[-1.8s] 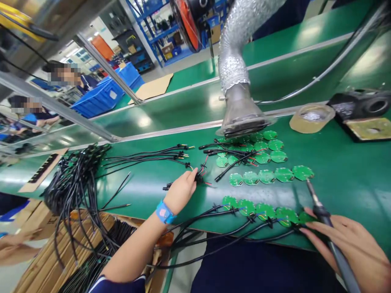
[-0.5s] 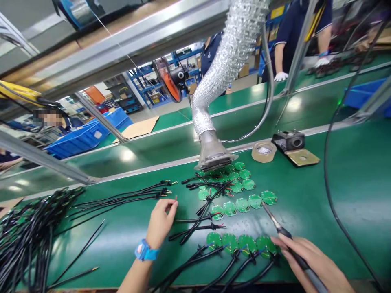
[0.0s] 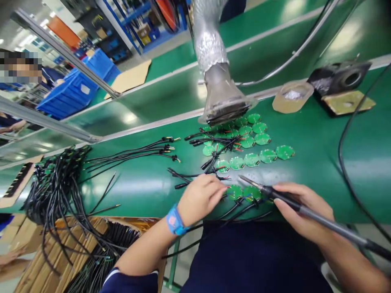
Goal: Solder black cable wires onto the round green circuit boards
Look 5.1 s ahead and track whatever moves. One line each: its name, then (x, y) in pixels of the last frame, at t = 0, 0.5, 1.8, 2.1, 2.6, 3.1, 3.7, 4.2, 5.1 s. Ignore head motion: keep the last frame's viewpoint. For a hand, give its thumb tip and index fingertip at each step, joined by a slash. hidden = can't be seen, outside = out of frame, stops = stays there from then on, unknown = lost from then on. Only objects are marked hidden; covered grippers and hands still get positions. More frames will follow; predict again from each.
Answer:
soldering iron: (299, 208) (292, 202) (284, 196) (286, 197) (283, 199) (302, 194) (309, 197) (304, 199) (312, 200)
short black connector cable: (189, 176) (189, 176) (189, 176) (189, 176) (189, 176) (197, 176) (210, 180) stops
left hand: (222, 189)/(224, 187) (220, 189)/(221, 191) (221, 188)/(220, 191) (221, 189)/(221, 190) (223, 191)/(220, 191) (223, 190)/(219, 193) (233, 185)/(234, 184) (237, 190)/(238, 190) (240, 191)/(239, 189)
right hand: (275, 200)/(274, 190) (265, 197)/(265, 193) (261, 193)/(262, 190) (260, 194)/(262, 191) (257, 195)/(257, 192) (288, 192)/(291, 188) (283, 193)/(284, 190) (276, 194)/(276, 192) (284, 193)/(286, 192)

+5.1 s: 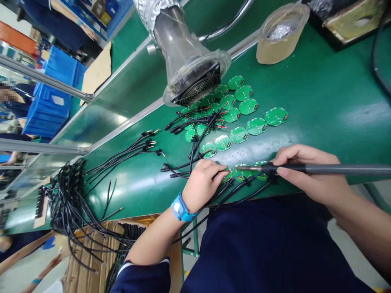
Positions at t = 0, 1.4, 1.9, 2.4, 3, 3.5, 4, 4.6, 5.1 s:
soldering iron: (309, 169) (314, 171) (326, 167) (344, 166) (336, 165) (335, 165) (334, 167) (352, 166) (346, 168)
short black connector cable: (197, 170) (196, 169) hidden hidden (187, 172) stops
short black connector cable: hidden hidden (200, 154) (203, 148) (215, 168) (214, 169) (214, 170) (214, 171) hidden
left hand: (228, 174)/(228, 172) (227, 172)/(227, 177) (216, 149)/(215, 147) (218, 144)/(219, 147) (245, 169)/(245, 175) (244, 169)/(243, 175) (246, 171)/(246, 175) (247, 170)/(246, 175) (205, 153)/(204, 152)
right hand: (276, 168)/(278, 166) (284, 170)/(286, 166) (299, 167)/(305, 161) (306, 164)/(312, 160) (297, 165)/(299, 164) (299, 165)/(303, 163) (297, 169)/(300, 166) (324, 164)/(330, 161) (343, 171)/(349, 165)

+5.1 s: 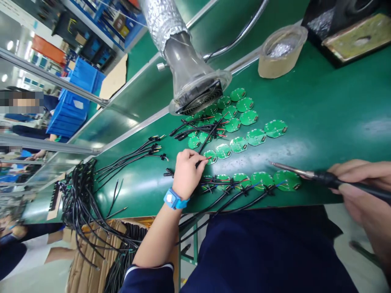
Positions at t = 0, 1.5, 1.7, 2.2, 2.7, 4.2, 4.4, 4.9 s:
soldering iron: (342, 185) (378, 196) (376, 195) (371, 194) (367, 191) (375, 176) outside outside
short black connector cable: (192, 164) (233, 172) (232, 171) (232, 172) (232, 171) hidden hidden hidden
short black connector cable: (209, 136) (209, 136) (209, 136) (209, 136) (209, 136) (209, 120) (213, 118) (238, 133)
left hand: (205, 161)/(205, 159) (267, 178)/(267, 181) (267, 178)/(267, 181) (267, 178)/(266, 181) (267, 179)/(268, 182) (223, 120)/(222, 117) (225, 116)/(225, 117) (255, 134)/(258, 135)
right hand: (338, 187)/(345, 181) (333, 192)/(339, 187) (333, 192)/(340, 187) (337, 191)/(342, 187) (331, 189)/(337, 183) (383, 178)/outside outside outside

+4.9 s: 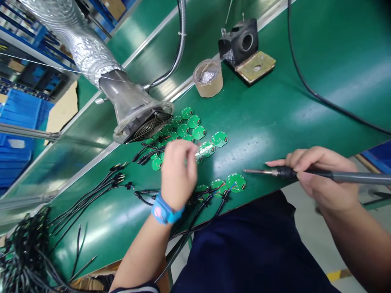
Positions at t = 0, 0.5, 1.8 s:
short black connector cable: (180, 156) (211, 186) (211, 187)
left hand: (198, 153)/(201, 153) (237, 182)/(239, 184) (238, 180)/(238, 184)
right hand: (298, 175)/(300, 173) (285, 176)/(287, 176) (290, 183)/(291, 180)

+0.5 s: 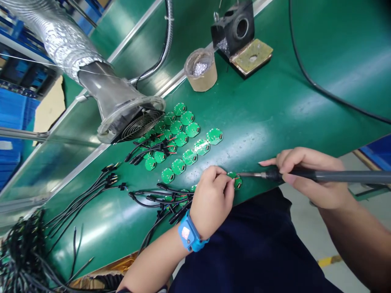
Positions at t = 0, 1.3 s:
right hand: (281, 174)/(283, 174) (286, 181)/(287, 178)

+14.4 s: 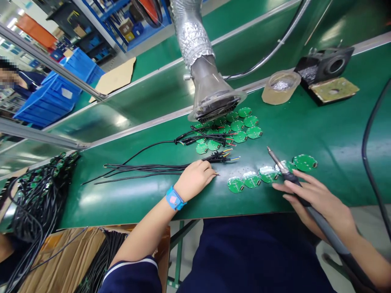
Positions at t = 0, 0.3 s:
long black cable: (153, 176) (162, 182)

